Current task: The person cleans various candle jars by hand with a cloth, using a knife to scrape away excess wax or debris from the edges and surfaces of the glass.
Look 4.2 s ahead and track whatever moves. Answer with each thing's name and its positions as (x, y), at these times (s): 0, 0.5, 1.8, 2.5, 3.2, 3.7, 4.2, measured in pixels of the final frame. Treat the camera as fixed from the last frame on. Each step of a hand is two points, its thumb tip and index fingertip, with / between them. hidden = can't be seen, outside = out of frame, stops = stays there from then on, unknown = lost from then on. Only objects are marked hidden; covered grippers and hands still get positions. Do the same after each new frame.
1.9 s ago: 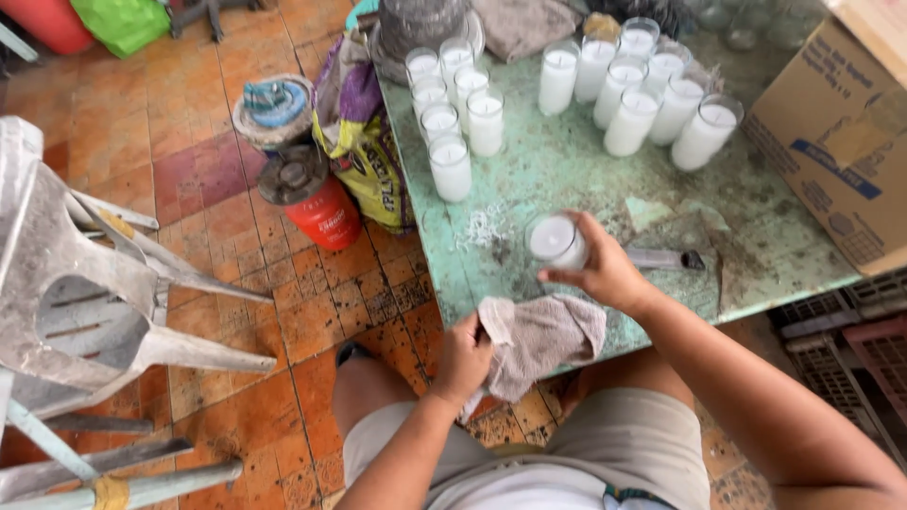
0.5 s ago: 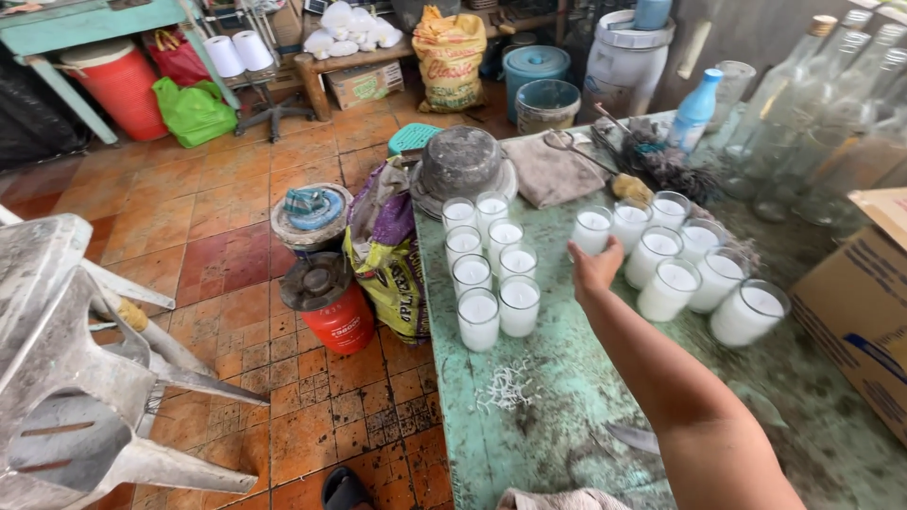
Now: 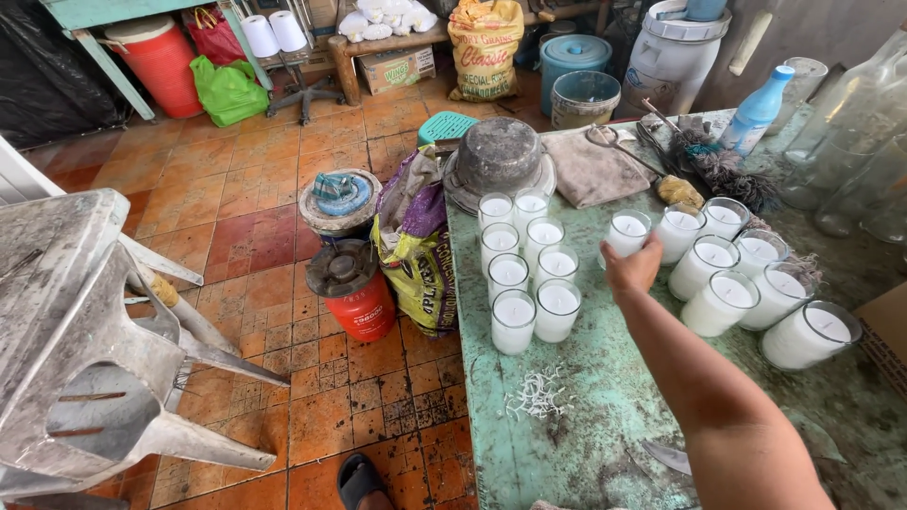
white candle in glass jar: (624, 238) (674, 364) (617, 463) (551, 437) (572, 454) (566, 458) (562, 462)
steel knife with black stub handle: (672, 458) (672, 458) (725, 368) (461, 475) outside (513, 490) (503, 497)
pinkish-beige cloth: (550, 506) outside (577, 509) stops
left hand: (580, 484)/(584, 474) (539, 490)/(549, 471) (650, 365)/(639, 356) (481, 432)/(473, 419) (511, 440)/(525, 435) (536, 431)/(546, 422) (537, 436)/(551, 430)
right hand: (603, 243)/(651, 232) (672, 371)/(662, 332) (572, 479)/(611, 419) (512, 455)/(560, 399) (524, 467)/(576, 417) (520, 468)/(560, 414) (522, 471)/(555, 415)

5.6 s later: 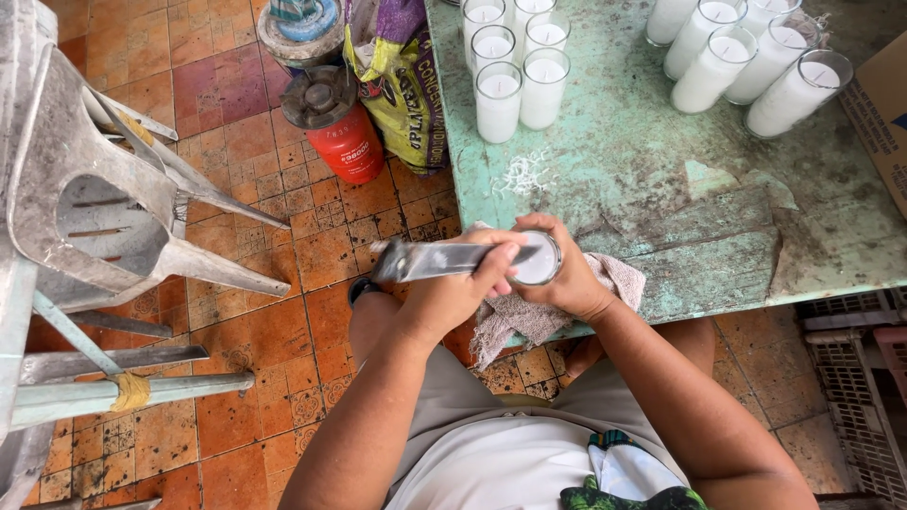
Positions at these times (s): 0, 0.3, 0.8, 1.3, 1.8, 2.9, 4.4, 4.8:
white candle in glass jar: (533, 259) (527, 253) (528, 252) (528, 255) (529, 253) (529, 208) (527, 257) (529, 264)
steel knife with black stub handle: (456, 259) (450, 267) (495, 235) (487, 221) (466, 234) (357, 228) (415, 264) (456, 273)
left hand: (510, 252)/(517, 245) (510, 239)/(513, 224) (530, 226)/(533, 223) (538, 229)/(543, 221) (525, 226)/(531, 217) (409, 204)/(413, 194) (450, 240)/(466, 234) (493, 251)/(504, 243)
right hand: (508, 293)/(523, 226) (506, 287)/(527, 226) (506, 287)/(523, 226) (513, 292)/(522, 224) (514, 289)/(524, 222) (545, 186)/(514, 183) (503, 286)/(535, 216) (498, 292)/(521, 233)

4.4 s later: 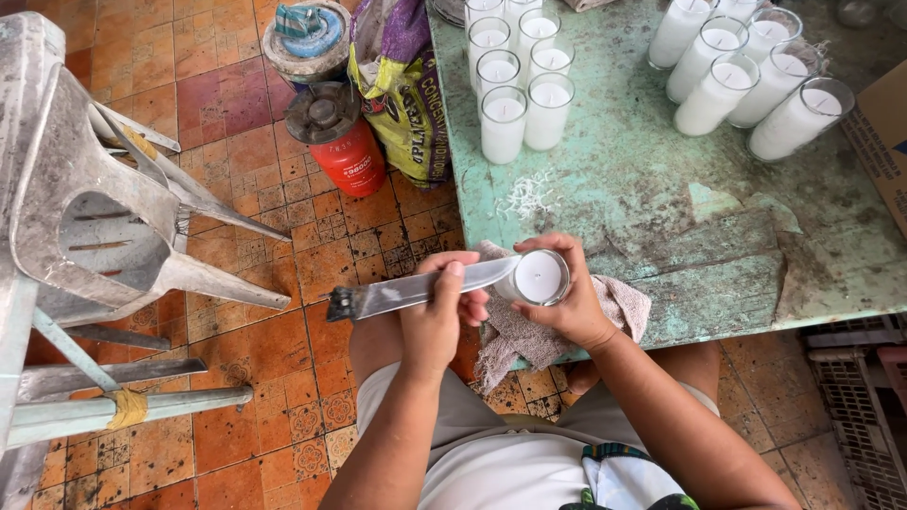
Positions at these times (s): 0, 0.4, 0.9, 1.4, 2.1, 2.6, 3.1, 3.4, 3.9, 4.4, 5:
white candle in glass jar: (534, 279) (537, 286) (535, 286) (536, 288) (536, 289) (524, 233) (523, 249) (526, 263) stops
steel knife with black stub handle: (422, 288) (463, 296) (466, 300) (471, 299) (480, 278) (405, 213) (391, 241) (444, 263) (455, 257) (463, 248) (360, 259)
left hand: (458, 263)/(474, 257) (501, 274)/(512, 266) (503, 276)/(513, 266) (511, 279)/(521, 274) (519, 289)/(526, 292) (437, 182)/(451, 174) (417, 210)/(430, 197) (492, 246)/(496, 234) (513, 236)/(516, 235) (519, 224)/(520, 227) (391, 232)/(396, 233)
right hand: (510, 308)/(542, 238) (505, 314)/(529, 254) (503, 314)/(527, 254) (504, 318)/(526, 257) (503, 320)/(515, 259) (541, 210)/(517, 209) (509, 279)/(521, 216) (513, 298)/(519, 233) (512, 302)/(517, 236) (512, 300)/(521, 226) (511, 291)/(532, 237)

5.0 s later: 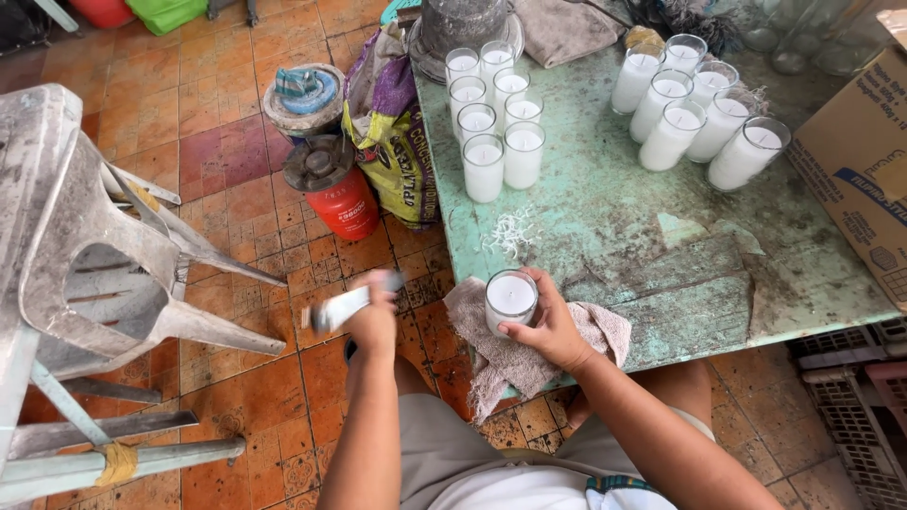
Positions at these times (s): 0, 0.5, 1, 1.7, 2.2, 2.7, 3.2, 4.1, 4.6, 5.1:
steel knife with black stub handle: (351, 302) (438, 271) (394, 270) (418, 322) (437, 328) (439, 327) (446, 329) stops
left hand: (381, 275)/(386, 275) (482, 266)/(480, 267) (417, 249)/(436, 252) (451, 296)/(467, 290) (472, 305)/(481, 292) (469, 302)/(478, 288) (475, 301)/(486, 290) (483, 304)/(495, 296) (488, 308)/(500, 303) (494, 316)/(503, 309)
right hand: (497, 327)/(515, 274) (514, 331)/(506, 273) (513, 332)/(507, 269) (489, 335)/(505, 274) (480, 324)/(518, 269) (476, 326)/(510, 278) (475, 325)/(506, 279) (476, 328)/(503, 280) (477, 334)/(498, 281) (480, 345)/(491, 287)

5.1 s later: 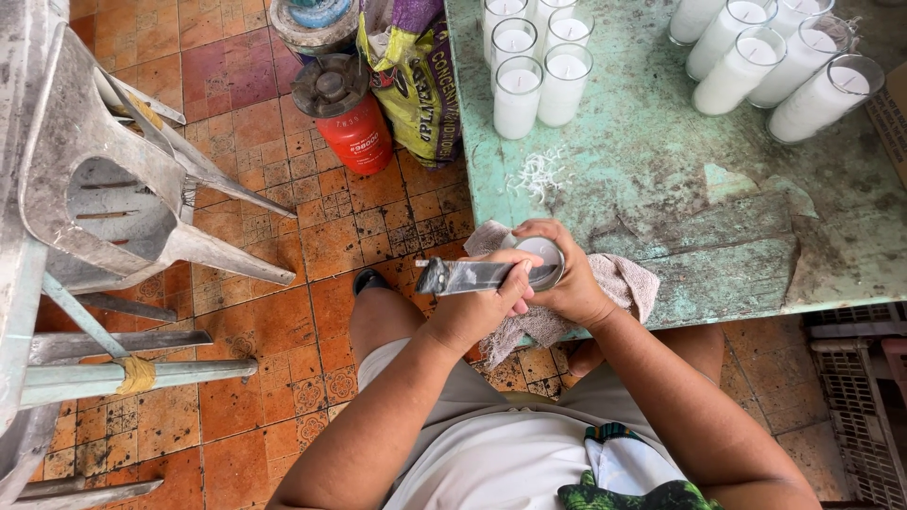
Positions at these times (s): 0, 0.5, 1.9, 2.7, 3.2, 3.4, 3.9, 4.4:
white candle in glass jar: (537, 265) (532, 263) (533, 279) (532, 266) (531, 224) (545, 244) (537, 246) (536, 244)
steel knife with black stub handle: (479, 276) (417, 222) (447, 306) (426, 307) (389, 241) (414, 221) (472, 203) (475, 196)
left hand: (528, 267)/(537, 260) (469, 216)/(483, 216) (513, 283)/(523, 277) (491, 259)/(499, 246) (431, 200)/(441, 186) (448, 170)/(458, 156) (537, 211)/(538, 212) (539, 204)/(537, 200)
right hand: (507, 297)/(523, 235) (505, 295)/(528, 227) (514, 315)/(521, 244) (519, 278)/(526, 224) (525, 212)/(528, 187) (517, 279)/(545, 211) (514, 279)/(532, 218) (515, 275)/(530, 215)

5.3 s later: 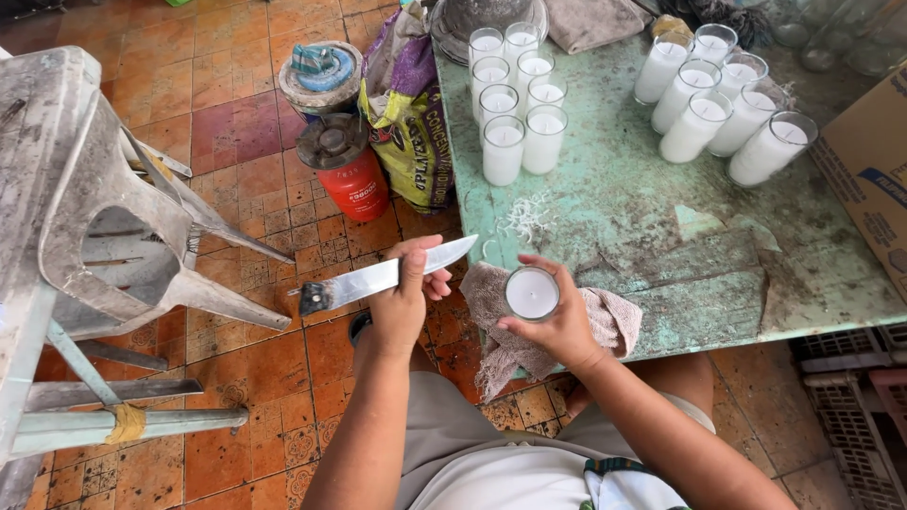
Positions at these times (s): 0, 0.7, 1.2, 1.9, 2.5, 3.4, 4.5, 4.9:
white candle in glass jar: (531, 295) (522, 296) (522, 302) (518, 318) (526, 315) (577, 304) (554, 316) (557, 317)
steel knife with black stub handle: (385, 275) (451, 317) (436, 313) (450, 325) (400, 321) (413, 304) (500, 345) (488, 345)
left hand: (418, 252)/(435, 240) (506, 287)/(505, 282) (501, 288)/(502, 288) (497, 303)/(498, 305) (430, 284)/(429, 280) (447, 284)/(466, 280) (546, 300)/(540, 302) (543, 299)/(542, 298)
right hand: (494, 324)/(529, 264) (495, 320)/(535, 269) (514, 335)/(513, 272) (530, 345)/(501, 289) (530, 341)/(509, 285) (534, 326)/(577, 277) (532, 334)/(576, 288) (533, 336)/(574, 288)

